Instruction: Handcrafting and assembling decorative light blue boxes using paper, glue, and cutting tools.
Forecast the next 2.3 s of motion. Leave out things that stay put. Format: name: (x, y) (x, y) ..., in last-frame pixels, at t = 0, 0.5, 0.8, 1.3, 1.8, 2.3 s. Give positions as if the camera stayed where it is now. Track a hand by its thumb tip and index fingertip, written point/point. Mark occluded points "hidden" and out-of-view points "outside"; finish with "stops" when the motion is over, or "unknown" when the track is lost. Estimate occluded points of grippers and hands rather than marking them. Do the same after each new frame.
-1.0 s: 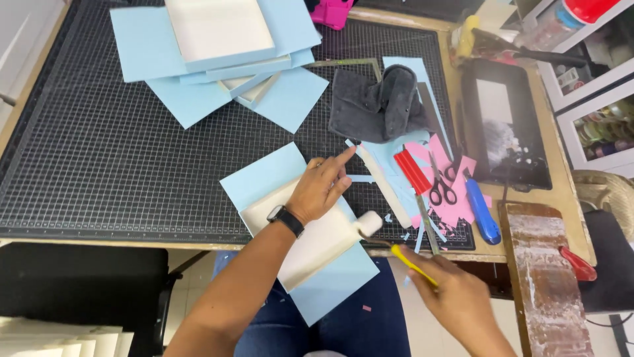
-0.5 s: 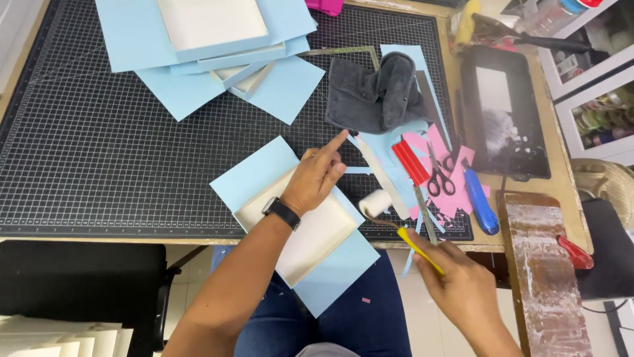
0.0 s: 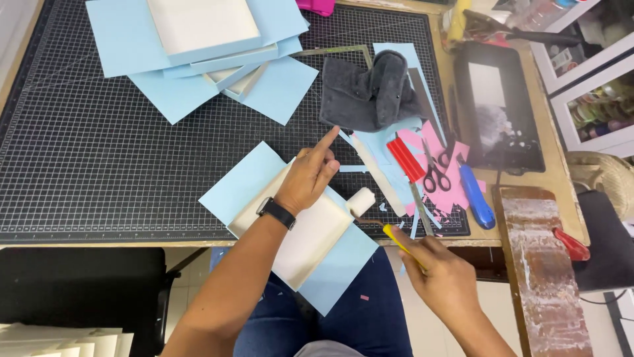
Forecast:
small glue roller with yellow handle: (386, 228) (419, 213) (511, 141) (502, 137) stops
light blue box with flaps and white interior: (289, 227) (289, 227) (283, 215) (265, 192) (258, 193) (255, 192)
white bone folder: (378, 176) (378, 176) (378, 176) (378, 176) (375, 166) (346, 180)
left hand: (335, 163)/(335, 130) (354, 182)/(348, 137) (304, 259)/(338, 216) (311, 196)/(279, 160) (306, 198)/(275, 156) (297, 186)/(280, 163)
right hand: (405, 254)/(395, 229) (431, 241)/(425, 214) (508, 158)/(515, 145) (408, 165)/(401, 155) (366, 167)/(364, 159) (332, 176)/(319, 161)

